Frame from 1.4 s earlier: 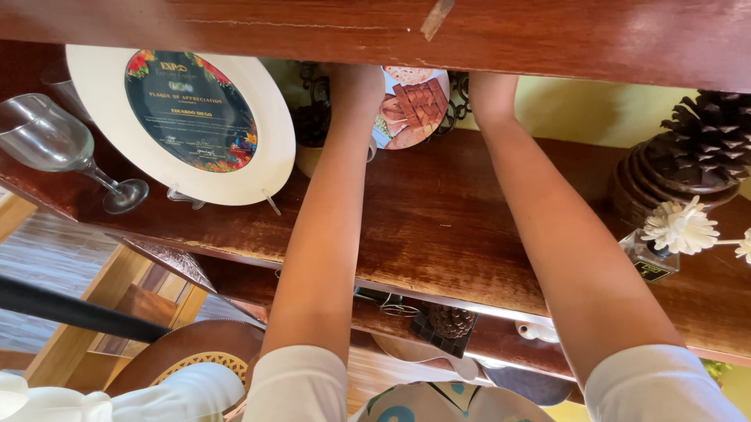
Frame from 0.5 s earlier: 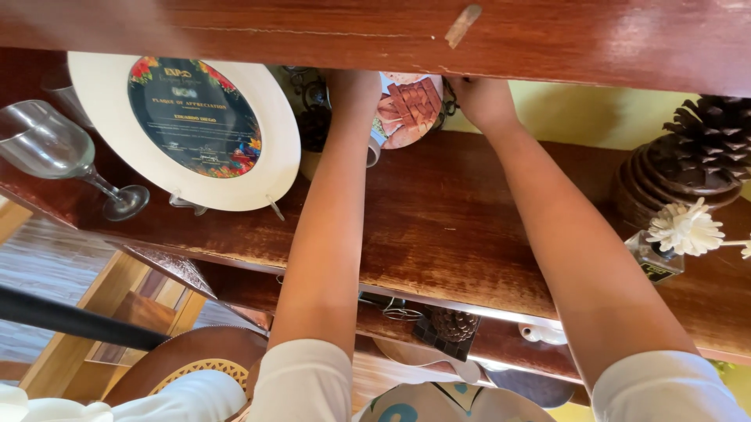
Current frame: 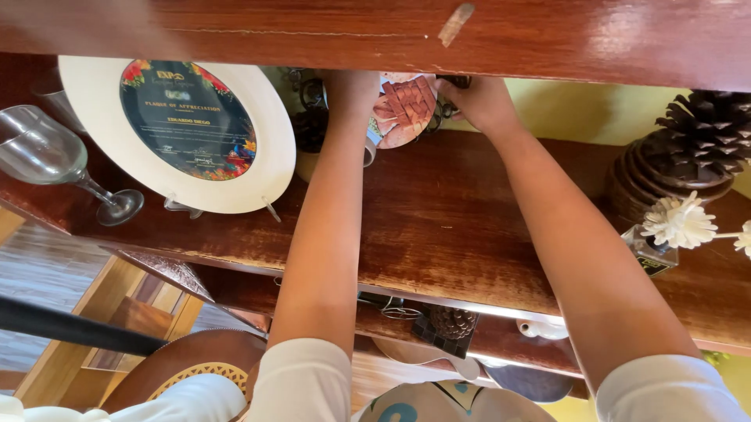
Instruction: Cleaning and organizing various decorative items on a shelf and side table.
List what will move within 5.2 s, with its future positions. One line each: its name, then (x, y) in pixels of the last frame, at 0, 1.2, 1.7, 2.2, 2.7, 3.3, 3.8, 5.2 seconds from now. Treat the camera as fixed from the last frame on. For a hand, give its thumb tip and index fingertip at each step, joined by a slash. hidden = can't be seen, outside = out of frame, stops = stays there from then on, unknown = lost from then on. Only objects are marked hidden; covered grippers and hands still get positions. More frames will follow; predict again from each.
round plate with bread picture: (397, 103) (358, 96) (358, 106) (366, 95) (418, 74) (401, 95) (403, 74) (372, 87)
ornate black metal trivet: (375, 91) (372, 65) stops
left hand: (368, 42)/(360, 32) (352, 166)/(353, 149) (338, 163)/(339, 147) (339, 154)/(340, 134) (379, 113)/(334, 64) (338, 97)/(316, 58) (337, 59)/(328, 23) (374, 75)/(324, 30)
right hand: (440, 82)/(446, 68) (389, 85)/(413, 32) (382, 84)/(416, 62) (406, 64)/(416, 56) (486, 72)/(491, 82) (466, 73)/(469, 77) (467, 38)/(474, 36) (413, 89)/(419, 81)

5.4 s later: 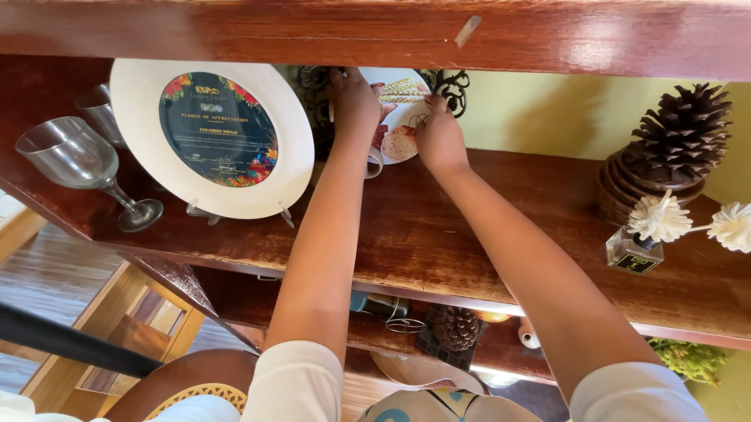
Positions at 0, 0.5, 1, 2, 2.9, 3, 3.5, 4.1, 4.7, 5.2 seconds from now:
round plate with bread picture: (390, 113) (389, 115) (387, 113) (407, 102) stops
large pine cone in ribbed brown pot: (661, 158) (661, 158) (661, 158) (661, 158) outside (738, 149) (739, 124) (647, 133) (504, 131) (467, 134)
left hand: (383, 92)/(345, 57) (385, 94)/(349, 64) (382, 88)/(350, 63) (631, 221)/(627, 155) (690, 208)/(675, 141) (687, 206)/(673, 138) (709, 173)/(676, 94) (633, 185)/(592, 114) (503, 185)/(471, 122) (470, 181)/(443, 127)
right hand: (425, 121)/(435, 96) (418, 130)/(435, 82) (418, 129)/(436, 78) outside outside/(742, 186) outside/(724, 183) outside (704, 115)/(662, 126) (547, 125)/(521, 138) (501, 135)/(482, 148)

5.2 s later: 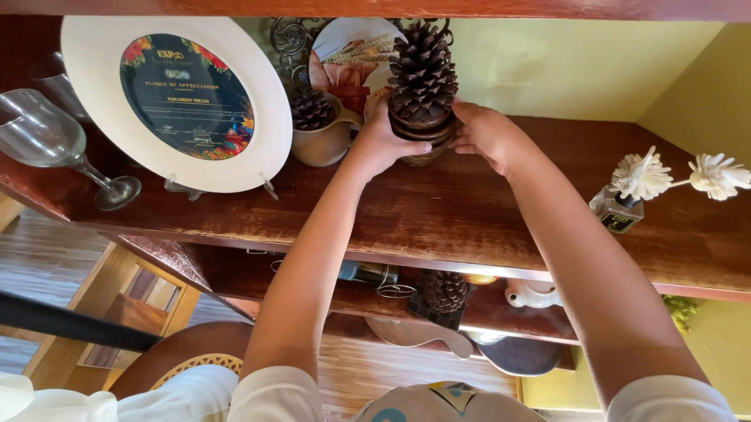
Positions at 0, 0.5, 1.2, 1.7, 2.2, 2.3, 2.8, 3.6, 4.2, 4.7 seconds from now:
glass diffuser bottle with white flowers: (618, 207) (618, 207) (618, 207) (634, 217) (631, 213) (625, 207) (406, 187) (370, 182) (364, 188) (364, 188)
left hand: (429, 148)/(401, 94) (429, 149)/(396, 96) (582, 236)/(583, 171) (634, 239)/(625, 198) (615, 217)/(629, 200) (607, 214)/(623, 193) (401, 203)/(386, 179) (361, 199)/(348, 171) (348, 209)/(331, 181) (264, 344)/(234, 325)
right hand: (456, 99)/(442, 114) (453, 100)/(442, 113) outside (680, 238)/(702, 204) (645, 231)/(666, 196) (636, 223)/(656, 188) (417, 204)/(431, 169) (375, 199)/(387, 173) (379, 202)/(393, 167) (284, 325)/(278, 288)

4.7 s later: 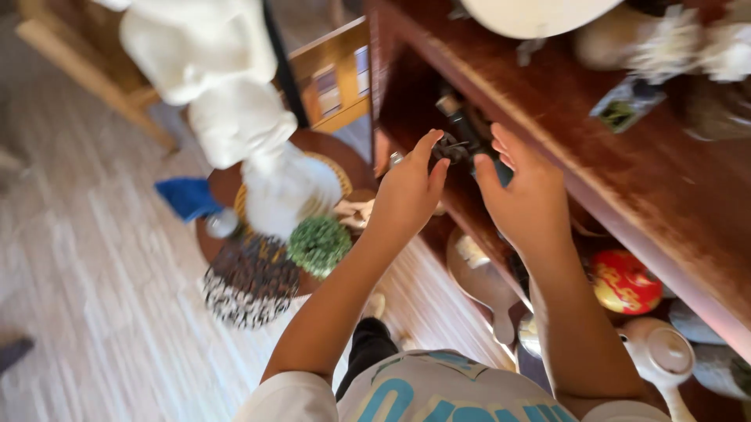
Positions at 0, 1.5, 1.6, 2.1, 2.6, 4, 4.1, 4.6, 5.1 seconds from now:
ornate black metal trivet: (250, 281) (234, 289) (234, 290) (236, 283) (260, 276) (399, 162) (480, 170) outside outside
left hand: (443, 162)/(435, 129) (293, 271)/(296, 273) (292, 270)/(295, 273) (281, 277)/(279, 276) (275, 322)/(267, 301) (313, 160)/(283, 119) (350, 151)/(312, 105) outside outside
right hand: (484, 156)/(502, 124) (333, 293)/(339, 291) (336, 287)/(343, 285) (323, 297)/(327, 294) (301, 294)/(311, 294) (517, 228)/(511, 208) (593, 254)/(590, 235) outside outside

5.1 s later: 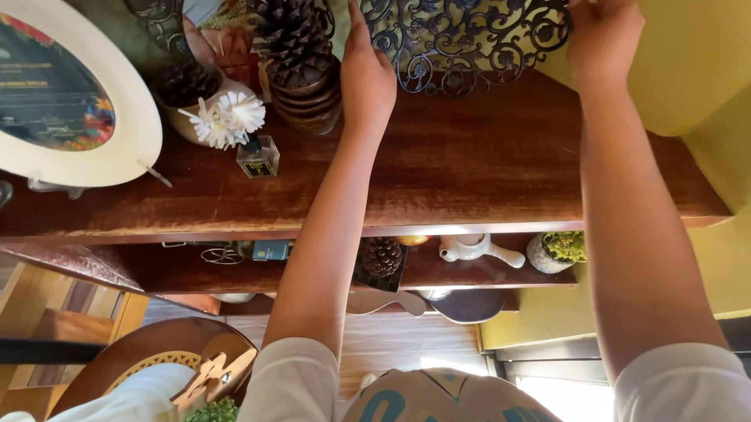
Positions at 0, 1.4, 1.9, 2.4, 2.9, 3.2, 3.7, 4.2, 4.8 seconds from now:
ornate black metal trivet: (464, 29) (453, 16) (452, 15) (460, 14) (455, 71) stops
small green potted plant: (214, 413) (214, 413) (214, 413) (214, 413) (214, 413) (214, 413) (214, 413) (214, 413) outside
left hand: (374, 46)/outside (387, 36)/outside (399, 41)/outside (414, 42)/outside (429, 72)/(363, 18) (324, 199)/(264, 147) outside outside outside
right hand: (578, 1)/outside (538, 17)/outside (529, 30)/outside (532, 33)/outside (480, 56)/outside (326, 172)/(316, 118) outside (233, 418)/(232, 414) (209, 406)/(222, 406)

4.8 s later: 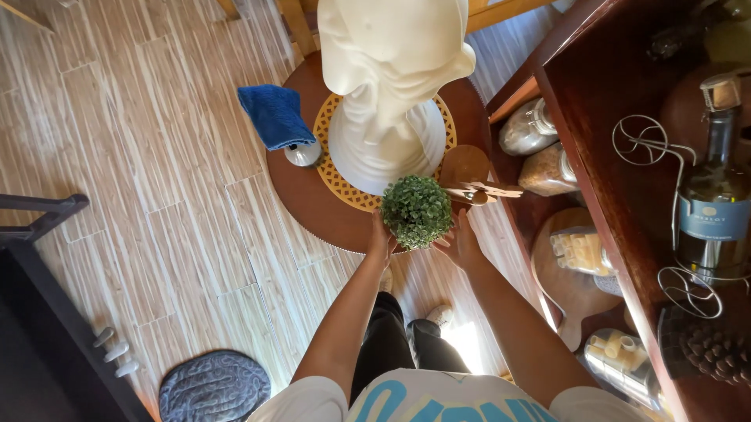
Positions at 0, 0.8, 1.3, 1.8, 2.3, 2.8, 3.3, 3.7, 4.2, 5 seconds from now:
small green potted plant: (415, 212) (416, 222) (431, 226) (734, 282) outside outside outside outside outside outside
left hand: (374, 210)/(391, 208) (375, 218)/(395, 216) (379, 217)/(401, 222) (650, 245)/(651, 246) outside outside outside outside outside outside
right hand: (462, 210)/(448, 211) (456, 216)/(435, 213) (494, 230)/(461, 221) outside unknown

